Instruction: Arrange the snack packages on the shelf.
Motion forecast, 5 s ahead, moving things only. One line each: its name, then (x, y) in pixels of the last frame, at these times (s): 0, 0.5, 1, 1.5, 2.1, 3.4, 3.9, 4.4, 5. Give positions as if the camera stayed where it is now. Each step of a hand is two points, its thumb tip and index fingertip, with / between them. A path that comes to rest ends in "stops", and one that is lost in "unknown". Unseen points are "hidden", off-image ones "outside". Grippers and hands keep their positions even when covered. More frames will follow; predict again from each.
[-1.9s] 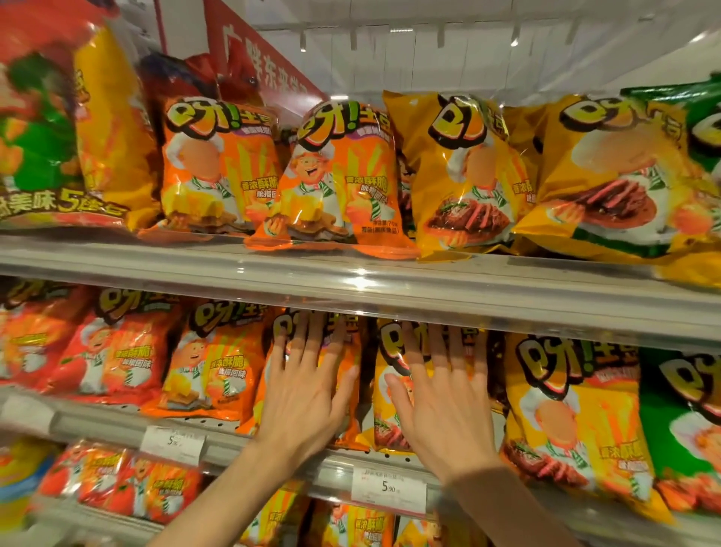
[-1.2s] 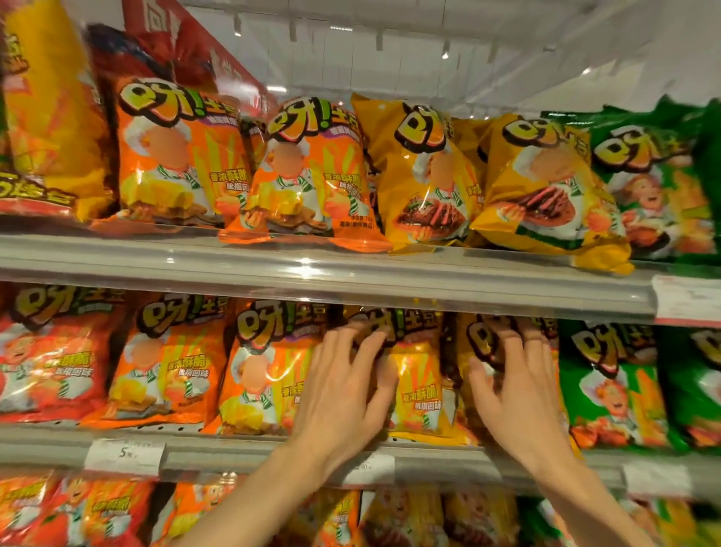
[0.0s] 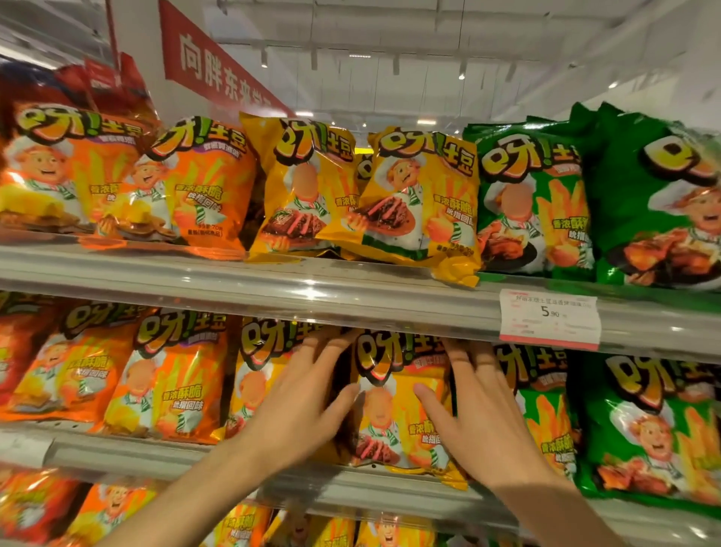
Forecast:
green potato stick bag: (535, 406) (535, 406) (504, 409) (502, 409) (500, 409) (512, 413) (508, 406) (508, 406) (524, 416)
green potato stick bag: (659, 429) (659, 429) (659, 429) (659, 429) (659, 429) (659, 429) (631, 424) (635, 425) (660, 428)
left hand: (361, 387)/(354, 341) (314, 373)/(308, 333) (450, 400)/(442, 360) (523, 419)/(497, 340) (528, 427)/(501, 367) (469, 393)/(457, 362) (681, 429)/(641, 355) (694, 435)/(644, 347) (599, 400)/(578, 364)
right hand: (417, 383)/(442, 336) (363, 384)/(385, 366) (509, 381)/(509, 350) (536, 427)/(545, 341) (535, 430)/(549, 343) (561, 391)/(558, 358) (711, 443)/(712, 360) (713, 445)/(687, 358) (689, 417)/(688, 357)

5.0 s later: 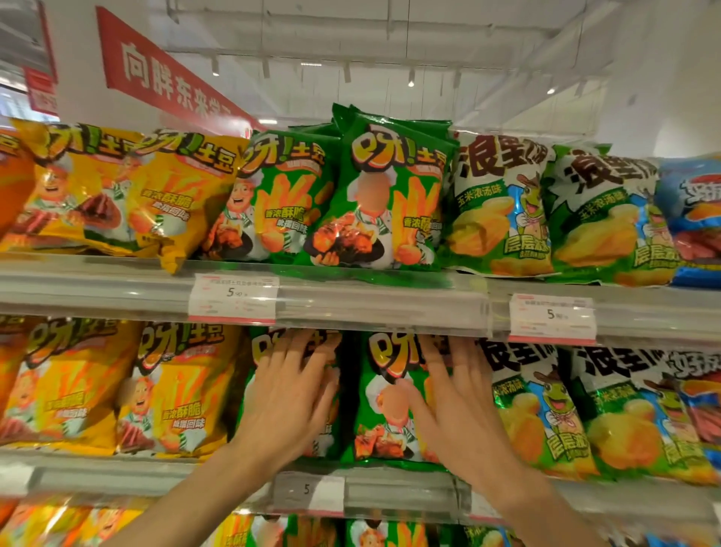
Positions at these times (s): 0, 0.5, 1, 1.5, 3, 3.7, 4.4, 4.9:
green potato stick bag: (408, 397) (397, 398) (412, 398) (412, 398) (402, 398) (382, 398) stops
green and white corn chip bag: (532, 406) (532, 406) (524, 409) (503, 409) (509, 404) (514, 411) (527, 405) (527, 405)
left hand: (333, 374)/(333, 343) (318, 377)/(314, 342) (433, 395)/(433, 352) (527, 397)/(505, 344) (448, 380)/(434, 342) (477, 387)/(475, 351) (649, 404)/(604, 347) (669, 410)/(602, 349)
right hand: (402, 383)/(423, 330) (367, 383)/(386, 344) (489, 370)/(494, 334) (553, 406)/(549, 344) (493, 392)/(502, 354) (546, 374)/(538, 342) (671, 419)/(658, 346) (684, 430)/(695, 353)

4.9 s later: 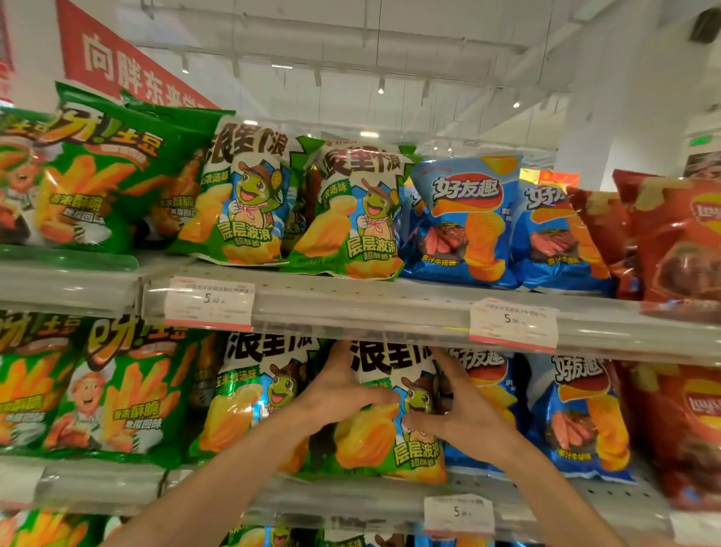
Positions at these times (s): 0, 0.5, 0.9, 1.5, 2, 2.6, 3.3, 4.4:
green and white corn chip bag: (385, 408) (377, 406) (357, 406) (371, 406) stops
blue potato chip bag: (482, 408) (482, 408) (482, 408) (469, 404) (467, 411) (466, 412) (456, 412) (464, 413)
blue potato chip bag: (580, 417) (580, 417) (580, 417) (580, 417) (580, 417) (580, 417) (555, 423) (578, 421)
left hand: (398, 403)/(368, 343) (294, 380)/(301, 355) (286, 377)/(286, 345) (374, 382)/(369, 350) (478, 399)/(457, 345) (479, 403)/(455, 344) (503, 405)/(484, 360) (522, 398)/(497, 352)
right hand: (405, 423)/(421, 347) (370, 395)/(392, 339) (332, 382)/(360, 348) (429, 366)/(443, 334) (489, 405)/(488, 351) (482, 410)/(493, 348) (547, 393)/(580, 355) (548, 392)/(556, 355)

